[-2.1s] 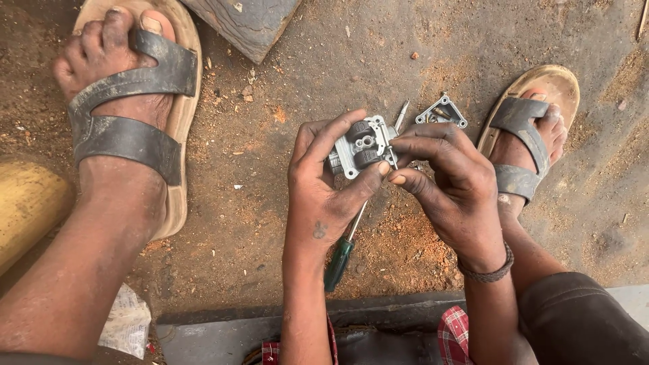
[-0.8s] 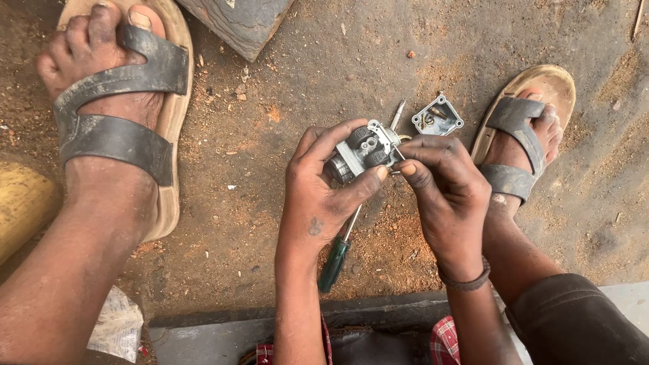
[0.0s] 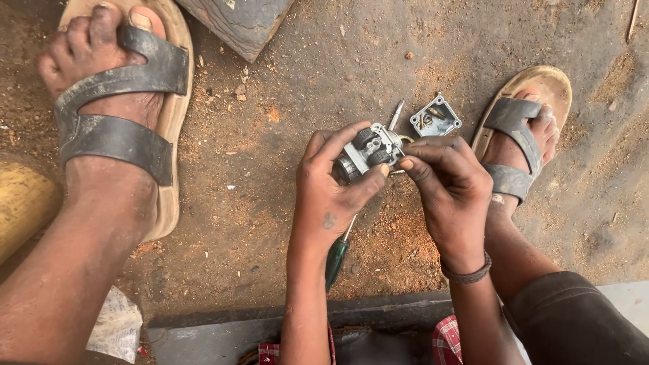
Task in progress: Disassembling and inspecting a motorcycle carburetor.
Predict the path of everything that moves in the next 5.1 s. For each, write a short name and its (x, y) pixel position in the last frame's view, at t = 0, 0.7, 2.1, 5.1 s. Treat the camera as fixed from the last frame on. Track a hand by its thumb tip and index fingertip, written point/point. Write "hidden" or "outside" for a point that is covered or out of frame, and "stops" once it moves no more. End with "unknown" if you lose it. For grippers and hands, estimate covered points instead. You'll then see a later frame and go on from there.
grey metal carburetor body: (369, 153) (383, 154) (416, 172) (465, 219)
thin steel float pin: (403, 153) (418, 156) (442, 197) (465, 240)
left hand: (390, 170)/(369, 123) (399, 158)/(383, 133) (422, 185)/(413, 159) (468, 235)/(465, 207)
right hand: (403, 163)/(408, 151) (424, 167)/(425, 158) (449, 210)/(456, 201) (469, 244)/(470, 242)

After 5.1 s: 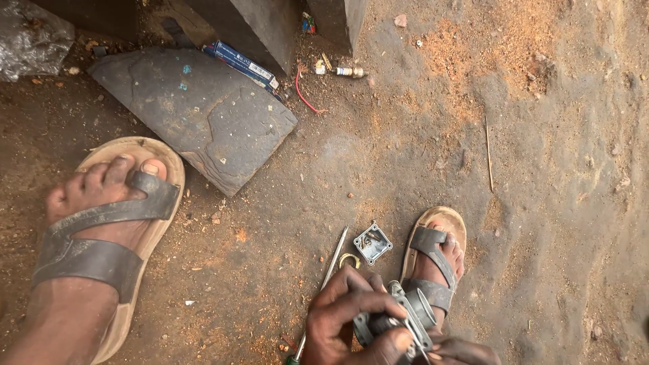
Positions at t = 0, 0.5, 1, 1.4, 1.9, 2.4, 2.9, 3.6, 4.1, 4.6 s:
grey metal carburetor body: (398, 319) (304, 286) (272, 287) (315, 277) (337, 276) (335, 275) (336, 274) (327, 282) stops
green-handled screwdriver: (322, 287) (322, 287) (326, 320) outside (364, 364) (349, 344) outside (430, 330) (420, 332) (404, 343)
left hand: (400, 332)/(397, 310) (278, 276)/(282, 260) (240, 276)/(244, 263) (298, 255)/(301, 249) (321, 251)/(323, 247) (322, 251)/(322, 248) (318, 251)/(319, 247) (319, 254)/(321, 256) (319, 254)/(325, 254) (314, 256)/(324, 254)
right hand: (427, 355)/(428, 353) (345, 333)/(343, 316) (324, 334)/(346, 292) (343, 363)/(352, 326) (352, 347)/(363, 314) (346, 343)/(353, 304) outside (494, 344)/(461, 333) (485, 334)/(452, 321) (492, 363)/(466, 344)

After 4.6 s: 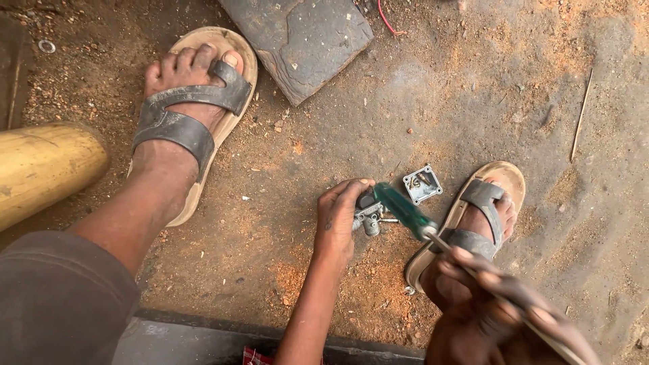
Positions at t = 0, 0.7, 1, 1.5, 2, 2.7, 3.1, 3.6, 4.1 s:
grey metal carburetor body: (368, 211) (362, 210) (366, 192) (366, 192) (377, 165) (377, 218) (393, 239) (397, 264) hidden
green-handled screwdriver: (456, 255) (454, 276) (439, 314) (390, 264) (373, 258) (386, 217) (398, 177) stops
left hand: (364, 185)/(374, 187) (360, 186)/(354, 166) (348, 174)/(342, 154) (415, 189)/(371, 134) (398, 182)/(378, 138) (330, 169)/(395, 170) (365, 176)/(410, 203) (384, 200)/(411, 225) (415, 271)/(423, 294)
right hand: (527, 315)/(504, 294) (521, 331)/(495, 311) (485, 285)/(467, 271) (375, 271)/(374, 260) (360, 262)/(359, 250) (365, 272)/(368, 255) (434, 287)/(446, 268) (452, 276)/(449, 263) (463, 283)/(449, 280)

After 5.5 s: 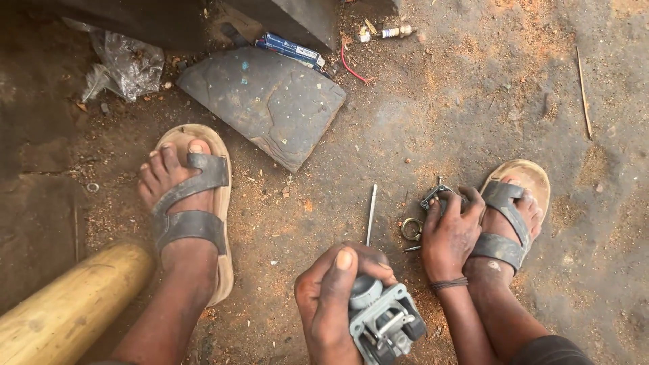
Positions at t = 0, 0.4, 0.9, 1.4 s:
grey metal carburetor body: (383, 320) (383, 301) (398, 299) (408, 301)
small brass jet tube: hidden hidden (464, 335) (440, 314)
left hand: (342, 253)/(379, 278) (351, 238)/(381, 258) (369, 237)/(397, 255) (383, 238)/(409, 257)
right hand: (432, 202)/(442, 195) (456, 259)/(462, 246) (471, 338)/(493, 323) (448, 321)/(470, 312)

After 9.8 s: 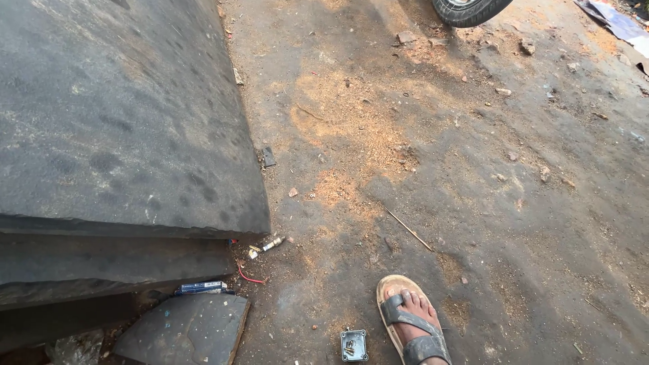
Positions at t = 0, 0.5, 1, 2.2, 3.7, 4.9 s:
square metal float bowl: (353, 346) (353, 346) (353, 346) (352, 319) (361, 313) (366, 311)

